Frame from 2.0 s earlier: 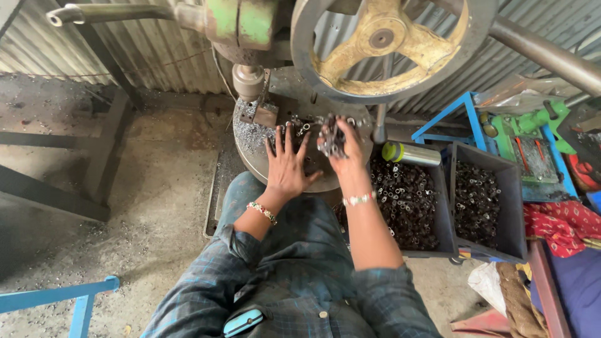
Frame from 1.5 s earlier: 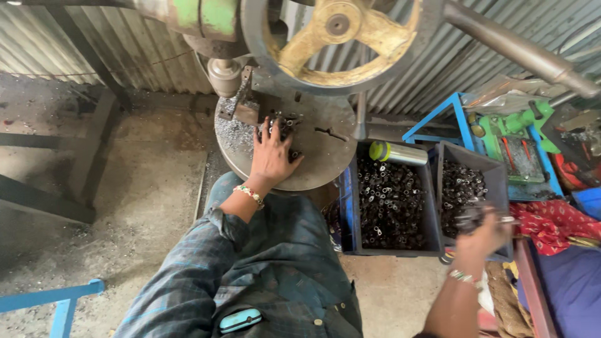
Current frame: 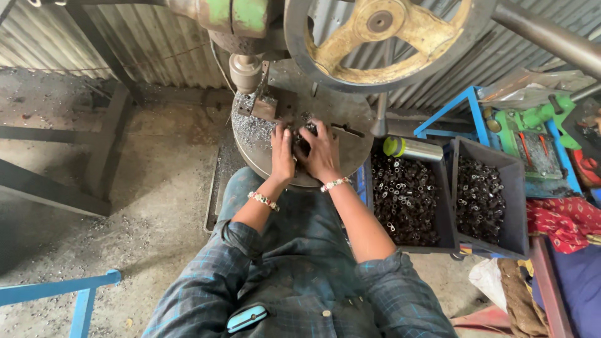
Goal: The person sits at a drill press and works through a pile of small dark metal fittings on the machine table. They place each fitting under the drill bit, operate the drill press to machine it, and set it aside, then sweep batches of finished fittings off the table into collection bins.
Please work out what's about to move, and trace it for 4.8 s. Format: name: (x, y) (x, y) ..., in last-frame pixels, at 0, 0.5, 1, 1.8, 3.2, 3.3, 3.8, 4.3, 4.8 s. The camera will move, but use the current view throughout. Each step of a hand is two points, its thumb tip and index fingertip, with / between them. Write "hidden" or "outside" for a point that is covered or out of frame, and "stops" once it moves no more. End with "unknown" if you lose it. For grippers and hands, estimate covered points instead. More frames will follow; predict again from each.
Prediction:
bunch of small dark metal fittings: (302, 137) (295, 143) (315, 132) (501, 198) hidden hidden hidden hidden hidden
left hand: (286, 131)/(288, 118) (276, 138)/(284, 130) (290, 146)/(291, 137) (294, 147)/(287, 139) (296, 146)/(289, 138) (296, 148)/(292, 141) (300, 149)/(296, 143) stops
right hand: (295, 150)/(299, 133) (291, 158)/(295, 133) (309, 138)/(313, 125) (489, 192)/(505, 190) (366, 203)/(390, 189) (375, 217)/(388, 193) (360, 221)/(380, 190) (368, 233)/(376, 196) (378, 221)/(376, 199)

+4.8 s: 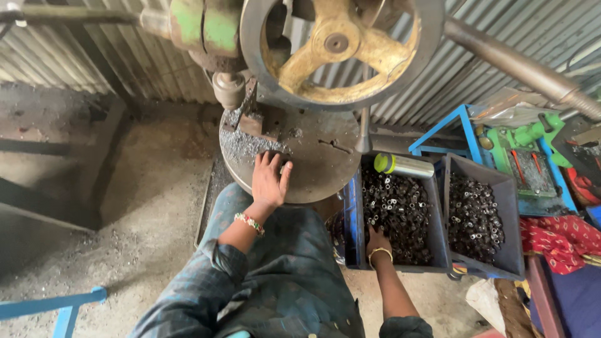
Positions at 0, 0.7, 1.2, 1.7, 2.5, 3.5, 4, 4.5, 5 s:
bunch of small dark metal fittings: hidden (382, 208) (289, 141) (286, 137) stops
bunch of small dark metal fittings: hidden hidden hidden hidden hidden hidden hidden (377, 191) (299, 145)
left hand: (291, 164)/(284, 157) (300, 162)/(275, 139) (290, 160)/(274, 133) (293, 164)/(278, 137) (291, 164)/(277, 140) (293, 163)/(278, 140) (297, 162)/(278, 139) (295, 162)/(273, 136) (289, 161)/(270, 136)
right hand: (371, 239)/(369, 217) (370, 212)/(382, 201) (299, 165)/(304, 143) (385, 229)/(423, 206) (381, 225)/(409, 201) (384, 227)/(407, 210) (387, 229)/(404, 214) (365, 198)/(376, 180) (323, 155)/(334, 136)

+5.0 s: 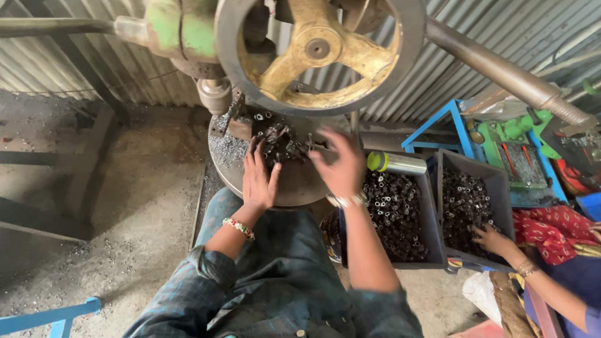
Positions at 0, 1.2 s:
right hand: (314, 157)/(324, 137) (359, 208)/(382, 197)

